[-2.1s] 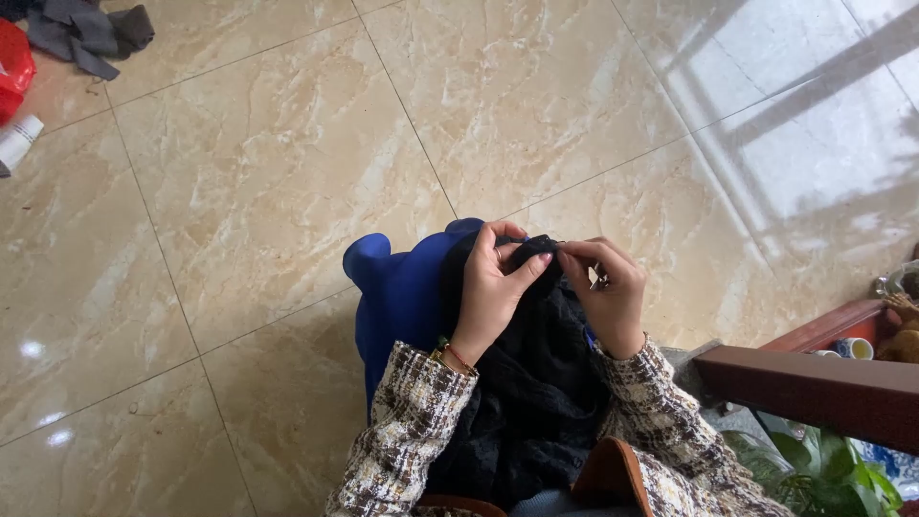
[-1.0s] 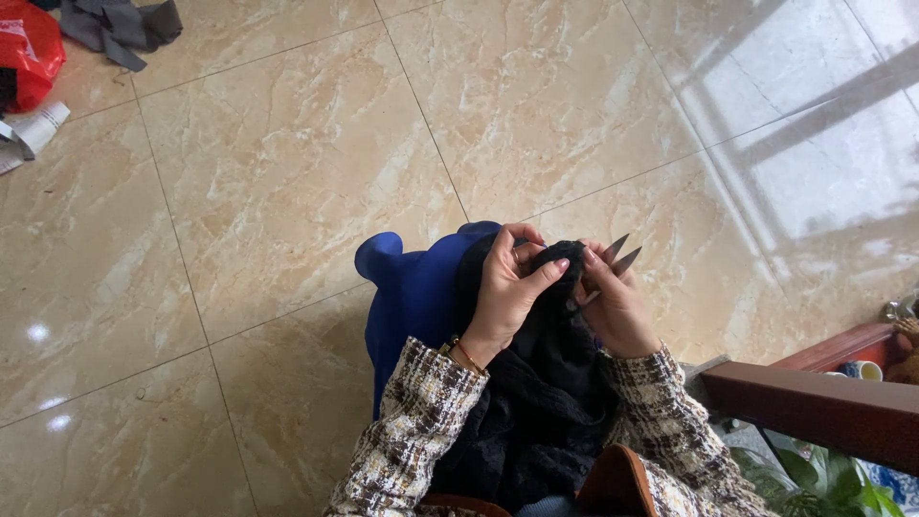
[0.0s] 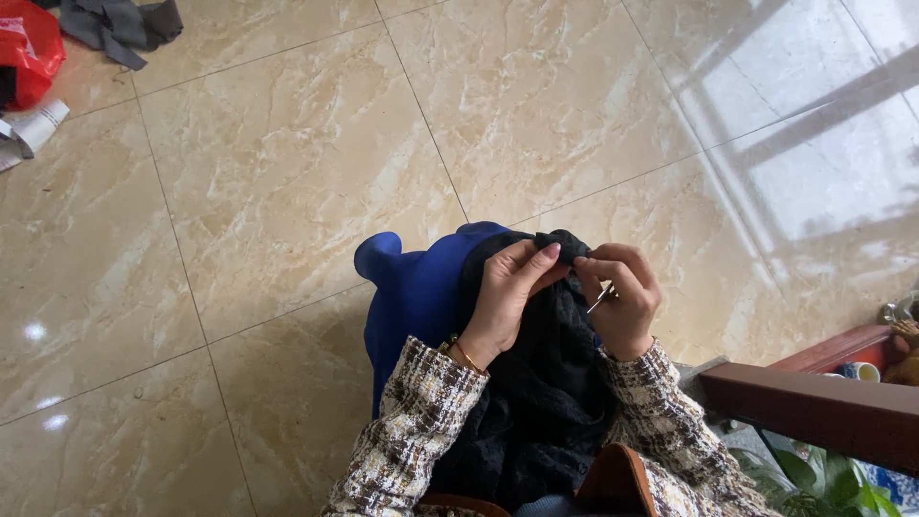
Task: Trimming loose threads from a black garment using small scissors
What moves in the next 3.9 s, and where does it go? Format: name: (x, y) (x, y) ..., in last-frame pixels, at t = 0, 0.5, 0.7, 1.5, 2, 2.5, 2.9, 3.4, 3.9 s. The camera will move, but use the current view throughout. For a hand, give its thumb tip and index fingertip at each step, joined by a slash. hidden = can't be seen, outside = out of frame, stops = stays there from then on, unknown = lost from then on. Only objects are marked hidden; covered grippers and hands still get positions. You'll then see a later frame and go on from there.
small metal thread scissors: (603, 293) (616, 286) (617, 281) (627, 268) (604, 270) (630, 261) (629, 264) (653, 275) (628, 274)
right hand: (581, 257)/(582, 262) (588, 255)/(588, 246) (582, 253)/(588, 245) (606, 242)/(596, 253) (578, 254)/(565, 257) (619, 238)/(612, 241) (612, 242)/(607, 242) (624, 238)/(660, 250) (615, 252)/(602, 270)

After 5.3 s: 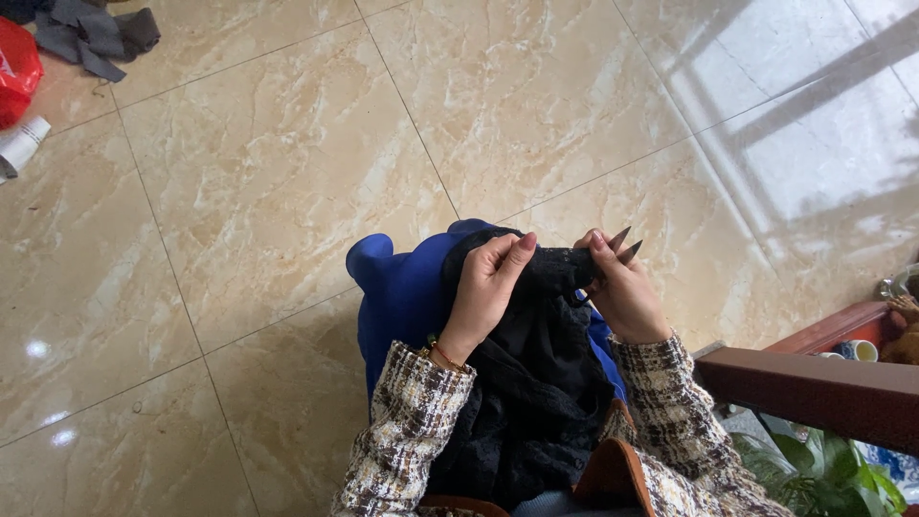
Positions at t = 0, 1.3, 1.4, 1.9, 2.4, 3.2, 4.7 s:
small metal thread scissors: (615, 256) (603, 270) (605, 270) (600, 261) (613, 279) (622, 268) (615, 273)
left hand: (531, 238)/(521, 280) (546, 259)/(557, 280) (550, 259)/(559, 276) (533, 246)/(532, 282) (535, 241)/(525, 282) (543, 245)/(534, 280) (539, 245)/(552, 264)
right hand: (591, 235)/(578, 258) (566, 265)/(561, 281) (578, 263)/(577, 281) (582, 244)/(571, 260) (571, 252)/(571, 245) (596, 242)/(589, 254) (570, 252)/(570, 243)

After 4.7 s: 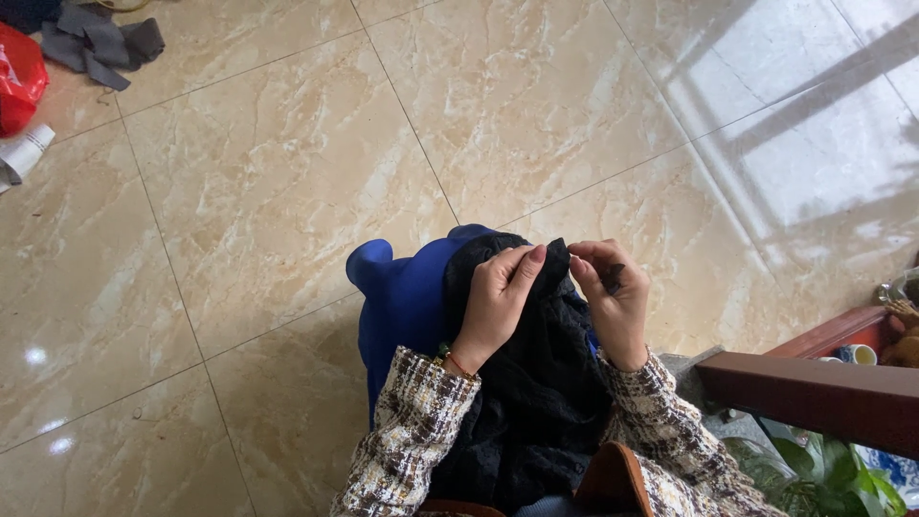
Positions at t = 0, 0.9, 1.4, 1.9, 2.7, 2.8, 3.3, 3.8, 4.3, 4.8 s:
black garment: (531, 376) (531, 376) (530, 373) (531, 373) (529, 374) (529, 374) (530, 376) (519, 384) (514, 386) (509, 387)
small metal thread scissors: (613, 277) (614, 270) (610, 281) (615, 255) (605, 263) (609, 264) (600, 286) (605, 284) (600, 278) (616, 272)
left hand: (539, 249)/(551, 269) (543, 265)/(546, 256) (534, 255)/(529, 247) (548, 255)/(550, 261) (545, 254)/(548, 253) (544, 251)/(547, 253) (568, 276)/(561, 285) (546, 272)/(532, 303) (546, 273)/(540, 296) (539, 268)/(531, 293)
right hand: (569, 256)/(568, 248) (567, 265)/(573, 255) (569, 248)/(571, 246) (583, 238)/(577, 231) (562, 248)/(567, 245) (565, 247)/(572, 247) (566, 258)/(566, 264) (572, 266)/(575, 272) (570, 255)/(574, 262) (594, 255)/(596, 257)

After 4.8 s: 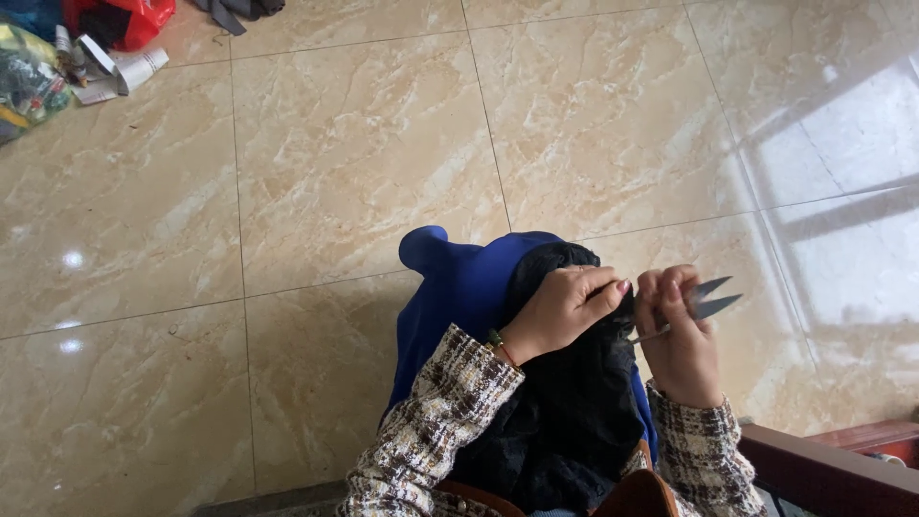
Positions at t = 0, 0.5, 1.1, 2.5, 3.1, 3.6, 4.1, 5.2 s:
black garment: (564, 388) (561, 387) (558, 387) (582, 382) stops
small metal thread scissors: (689, 307) (669, 297) (674, 312) (684, 327) (651, 330) (667, 312) (658, 309) (683, 297)
left hand: (623, 282)/(606, 305) (634, 304)/(616, 315) (635, 302)/(634, 308) (617, 271)/(598, 272) (623, 270)/(622, 275) (627, 274)/(627, 271) (617, 269)/(624, 265) (632, 281)/(636, 277)
right hand: (672, 285)/(671, 289) (655, 274)/(651, 277) (673, 291)/(646, 257) (652, 281)/(661, 285) (634, 282)/(634, 289) (636, 280)/(648, 268) (613, 287)/(632, 274) (668, 277)/(657, 278)

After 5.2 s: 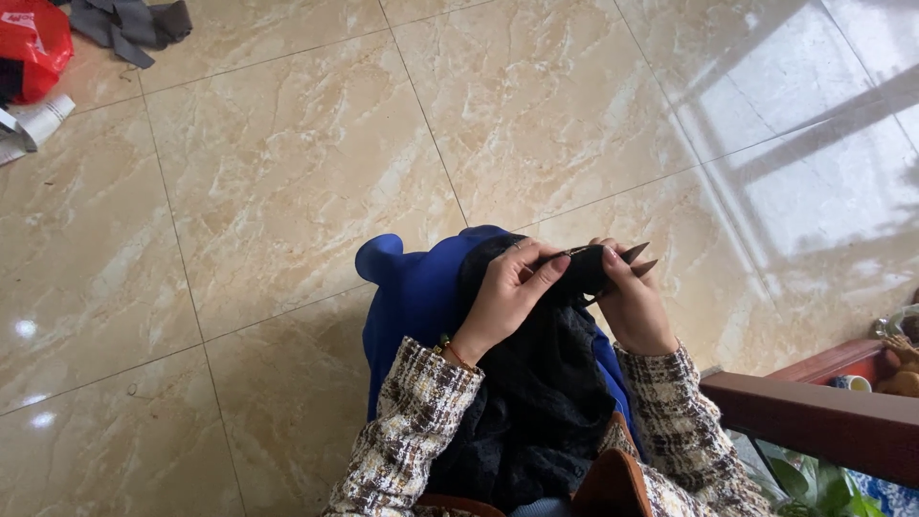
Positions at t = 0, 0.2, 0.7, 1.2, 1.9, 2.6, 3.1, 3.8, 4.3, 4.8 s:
small metal thread scissors: (623, 269) (620, 262) (613, 263) (621, 265) (625, 283) (608, 280) (584, 300) (578, 295) (618, 264) (622, 276)
left hand: (568, 263)/(572, 258) (551, 248)/(557, 255) (551, 253)/(556, 262) (548, 256)/(555, 265) (544, 252)/(556, 265) (542, 251)/(557, 262) (545, 246)/(558, 262) (549, 250)/(561, 267) (569, 263)/(569, 265) (561, 255)/(563, 253)
right hand: (606, 252)/(596, 254) (604, 245)/(590, 241) (600, 243)/(585, 244) (595, 243)/(588, 230) (588, 258)/(591, 252) (590, 274)/(606, 251) (588, 284)/(577, 246) (578, 283)/(572, 245) (597, 252)/(578, 227) (576, 276)/(584, 245)

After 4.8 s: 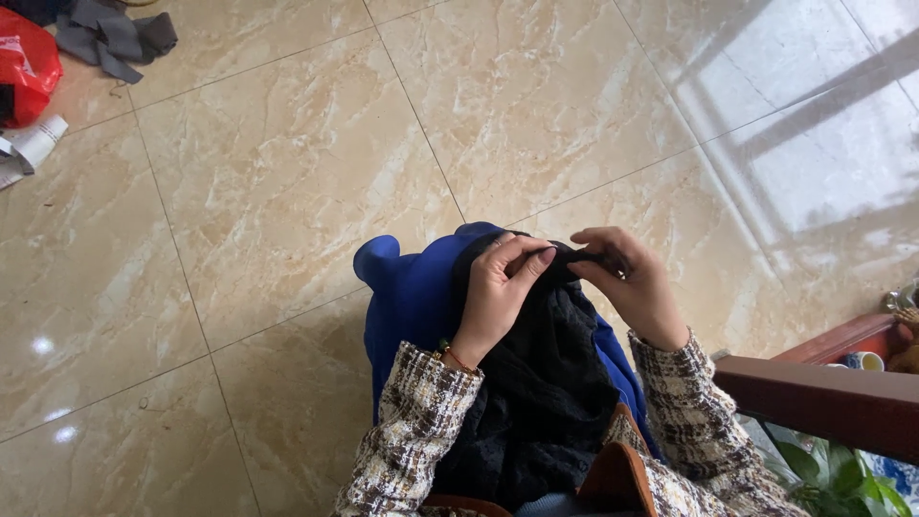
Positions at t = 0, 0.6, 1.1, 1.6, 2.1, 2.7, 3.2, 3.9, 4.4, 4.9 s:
small metal thread scissors: (616, 266) (602, 292) (608, 281) (588, 274) (591, 267) (610, 255) (599, 269) (591, 281) (584, 278) (600, 274)
left hand: (552, 249)/(554, 246) (518, 232)/(499, 235) (518, 235)/(518, 215) (507, 242)/(512, 215) (523, 243)/(518, 206) (515, 238)/(520, 205) (525, 242)/(530, 208) (535, 245)/(540, 222) (511, 231)/(512, 217) (540, 253)/(530, 218)
right hand: (570, 268)/(575, 236) (576, 262)/(577, 261) (568, 254)/(566, 250) (560, 248)/(558, 239) (557, 243)/(557, 240) (572, 246)/(569, 236) (560, 249)/(563, 230) (551, 259)/(552, 256) (556, 258)/(558, 256) (576, 248)/(571, 239)

